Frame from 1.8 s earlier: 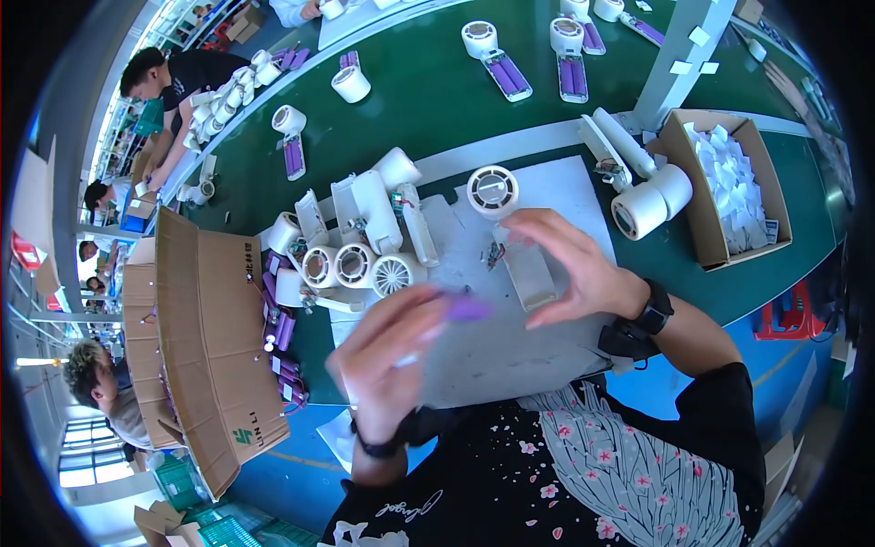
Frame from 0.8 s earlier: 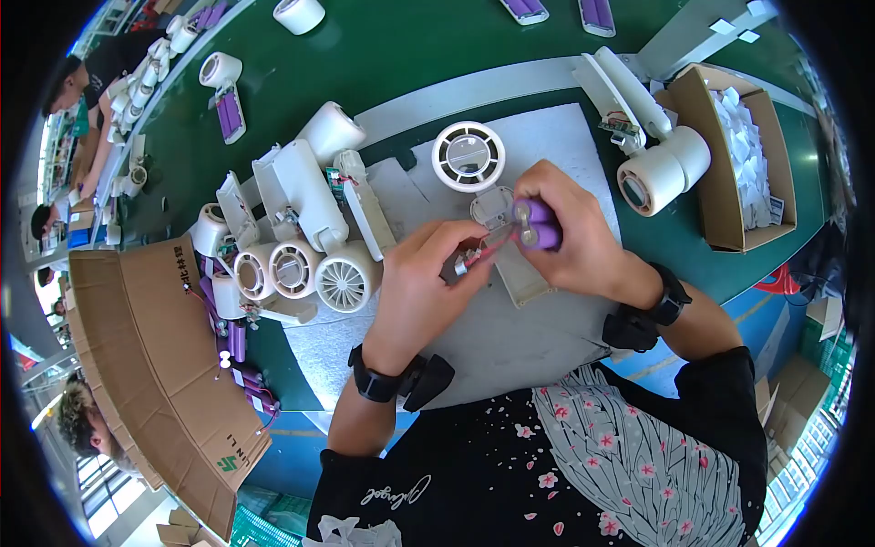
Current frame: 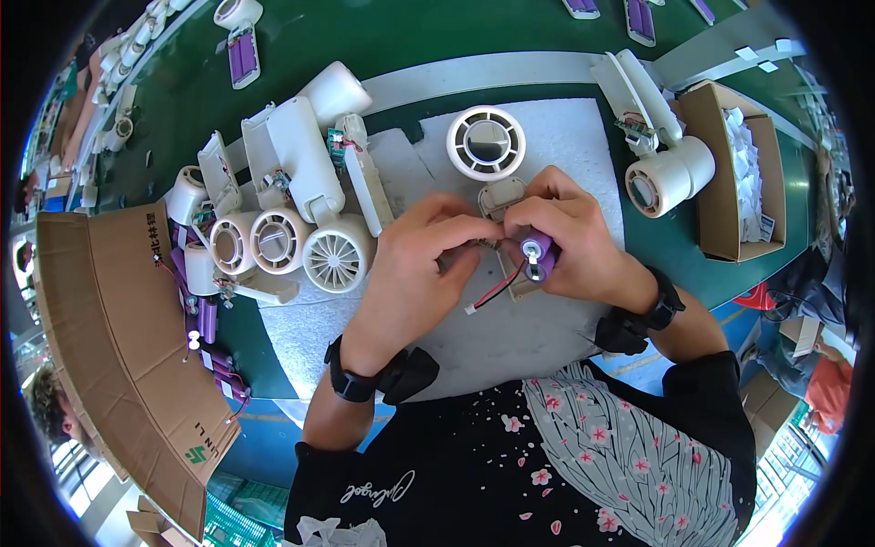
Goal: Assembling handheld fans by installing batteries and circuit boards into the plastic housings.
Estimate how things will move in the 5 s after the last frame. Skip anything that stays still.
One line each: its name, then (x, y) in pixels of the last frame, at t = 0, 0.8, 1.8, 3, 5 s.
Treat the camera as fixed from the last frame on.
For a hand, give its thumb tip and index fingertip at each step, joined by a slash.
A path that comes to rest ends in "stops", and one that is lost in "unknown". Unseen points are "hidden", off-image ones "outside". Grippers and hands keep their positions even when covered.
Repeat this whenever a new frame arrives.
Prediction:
purple battery pack: (539, 256) (577, 212) (556, 219) (566, 225) (569, 220)
small green circuit board: (488, 242) (469, 231) (471, 229) (473, 211) (479, 204)
left hand: (477, 250)/(492, 232) (485, 249)/(485, 233) (485, 242)/(488, 213) (483, 241)/(474, 197) (488, 234)/(477, 192)
right hand: (518, 250)/(507, 231) (535, 210)/(537, 181) (515, 236)/(508, 221) (523, 227)/(518, 216) (525, 224)/(518, 214)

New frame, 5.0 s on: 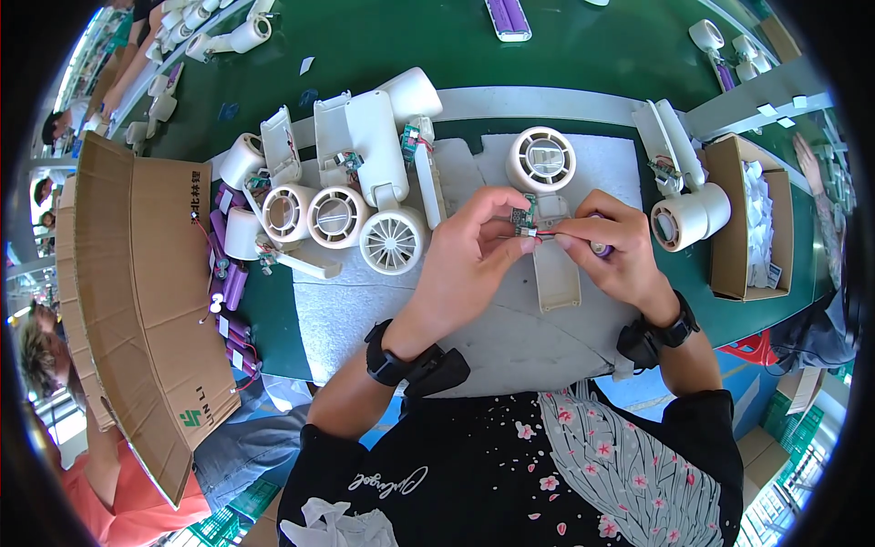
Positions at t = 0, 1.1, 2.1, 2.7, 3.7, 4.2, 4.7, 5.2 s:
purple battery pack: (600, 243) (597, 248) (585, 251) (599, 235) (595, 224) (598, 233) (595, 246) (584, 262)
small green circuit board: (525, 216) (524, 220) (530, 231) (558, 222) (559, 214) (557, 226) (557, 240) (537, 243)
left hand: (529, 245)/(524, 206) (528, 248)/(524, 212) (520, 256)/(532, 212) (538, 245)/(545, 213) (541, 241)/(545, 218) (547, 249)/(549, 223) (540, 252)/(547, 227) (534, 261)/(541, 224)
right hand: (561, 242)/(556, 232) (560, 244)/(560, 238) (553, 250)/(555, 232) (564, 240)/(570, 210) (562, 229)/(567, 199) (563, 234)/(574, 215) (565, 247)/(568, 230) (553, 257)/(557, 239)

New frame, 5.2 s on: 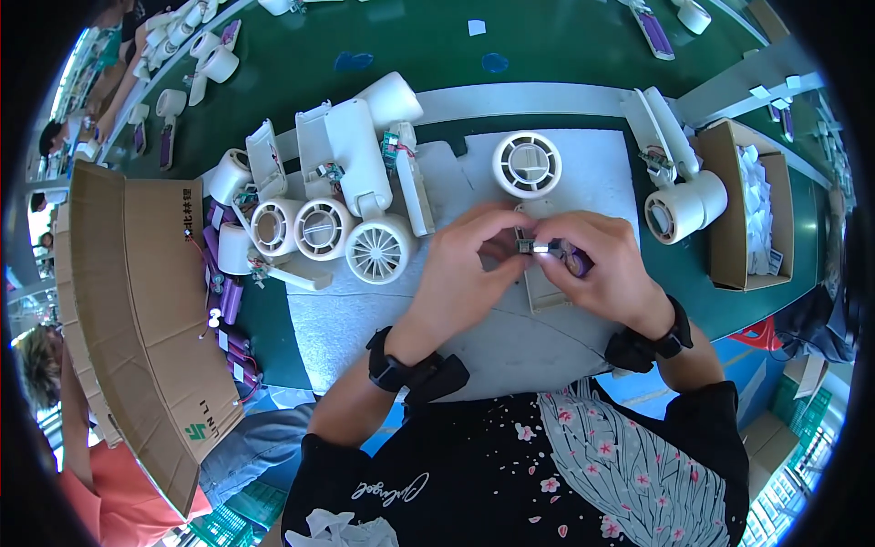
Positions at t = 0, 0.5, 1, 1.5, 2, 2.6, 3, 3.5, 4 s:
purple battery pack: (576, 260) (581, 247) (580, 249) (579, 244) (582, 244) (597, 234) (589, 236) (588, 237) (589, 247)
small green circuit board: (526, 243) (526, 236) (523, 234) (522, 231) (526, 228) (541, 222) (537, 225) stops
left hand: (525, 262)/(529, 224) (523, 261)/(526, 221) (525, 256)/(524, 225) (526, 250)/(522, 223) (528, 246)/(524, 218) (541, 240)/(536, 210) (537, 242)/(532, 211) stops
right hand: (543, 257)/(546, 238) (547, 247)/(547, 225) (544, 246)/(538, 232) (542, 239)/(539, 221) (548, 234)/(543, 214) (566, 222)/(560, 206) (560, 228)/(558, 212) (557, 230)/(556, 215) (559, 236)/(556, 220)

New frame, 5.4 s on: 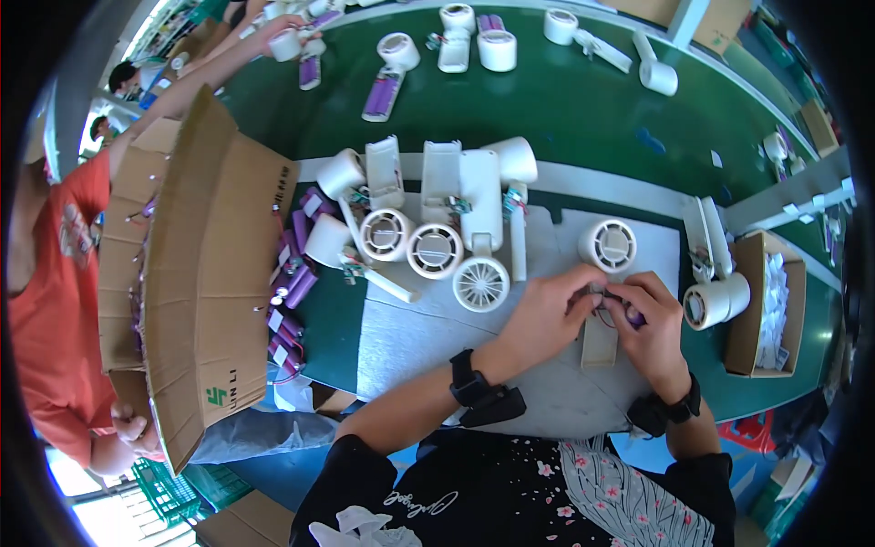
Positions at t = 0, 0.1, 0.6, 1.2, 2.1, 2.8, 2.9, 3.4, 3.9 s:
purple battery pack: (634, 316) (635, 302) (641, 326) (637, 312) (638, 312) (643, 309) (640, 316) (642, 315) (644, 347)
right hand: (609, 305)/(613, 289) (611, 294)/(620, 281) (629, 343)/(625, 299) (650, 328)/(653, 317) (653, 330)/(655, 317) (666, 323)/(667, 315) (685, 319)/(687, 310) (681, 331)/(684, 289) (648, 365)/(636, 300)

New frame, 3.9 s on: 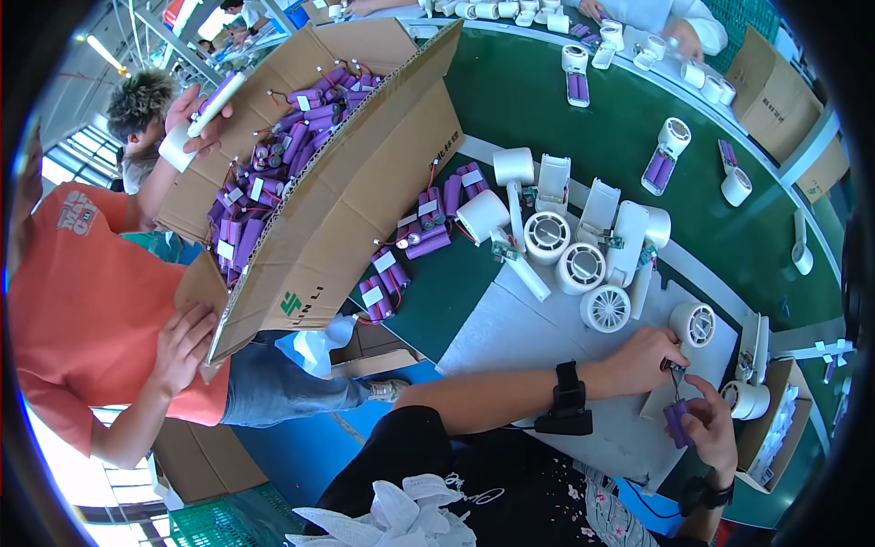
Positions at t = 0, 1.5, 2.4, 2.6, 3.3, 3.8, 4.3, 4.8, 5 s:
purple battery pack: (680, 423) (662, 408) (657, 397) (658, 396) (659, 392) (657, 396) (658, 394) (685, 315) (722, 238)
white handheld fan housing: (680, 354) (680, 359) (678, 355) (679, 355) (678, 353) (677, 356) (677, 354) (700, 282) (730, 219)
left hand: (663, 370)/(682, 363) (669, 376)/(678, 370) (658, 372)/(678, 363) (659, 374)/(678, 363) (649, 392)/(675, 358) (648, 393)/(675, 363) (643, 396)/(672, 366) (653, 371)/(685, 322) (657, 367)/(686, 321)
right hand: (677, 438)/(687, 382) (654, 438)/(675, 392) (643, 431)/(663, 414) (642, 431)/(666, 419) (642, 419)/(669, 378) (634, 429)/(660, 383) (633, 431)/(660, 386) (676, 342)/(695, 301) (713, 271)/(725, 244)

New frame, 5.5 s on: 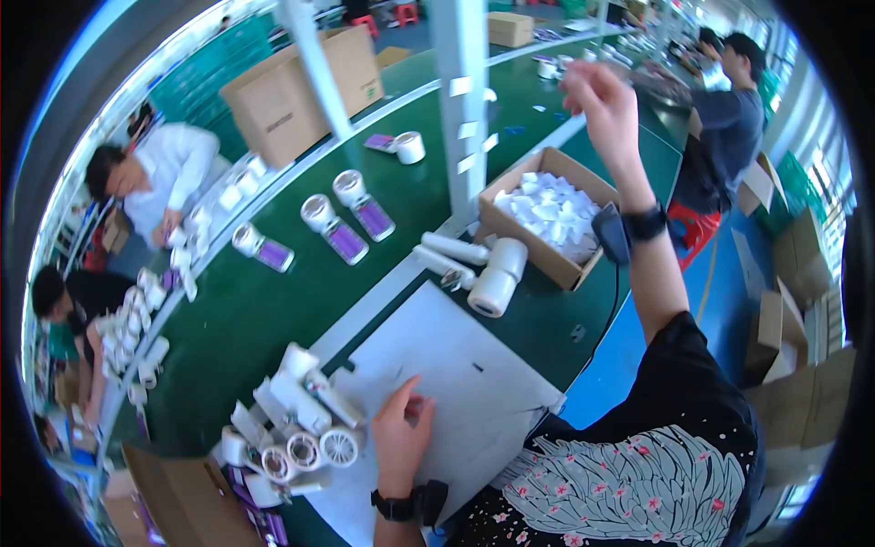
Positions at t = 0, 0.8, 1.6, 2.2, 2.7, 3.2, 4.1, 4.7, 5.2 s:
white handheld fan housing: (460, 102) (473, 91) (458, 195) (430, 375) (449, 381) (447, 358) (418, 370) stops
purple battery pack: hidden hidden hidden (272, 528) (277, 523) (289, 510) (461, 369) (457, 383) (456, 384)
left hand: (432, 404)/(418, 381) (406, 411)/(402, 410) (443, 373)/(436, 364) (443, 366)/(437, 359) (449, 365)/(435, 349) (454, 364)/(445, 356) (428, 399)/(414, 390) (420, 408)/(419, 389) (424, 402)/(422, 391)
right hand: (559, 85)/(552, 73) (474, 107)/(475, 90) unknown

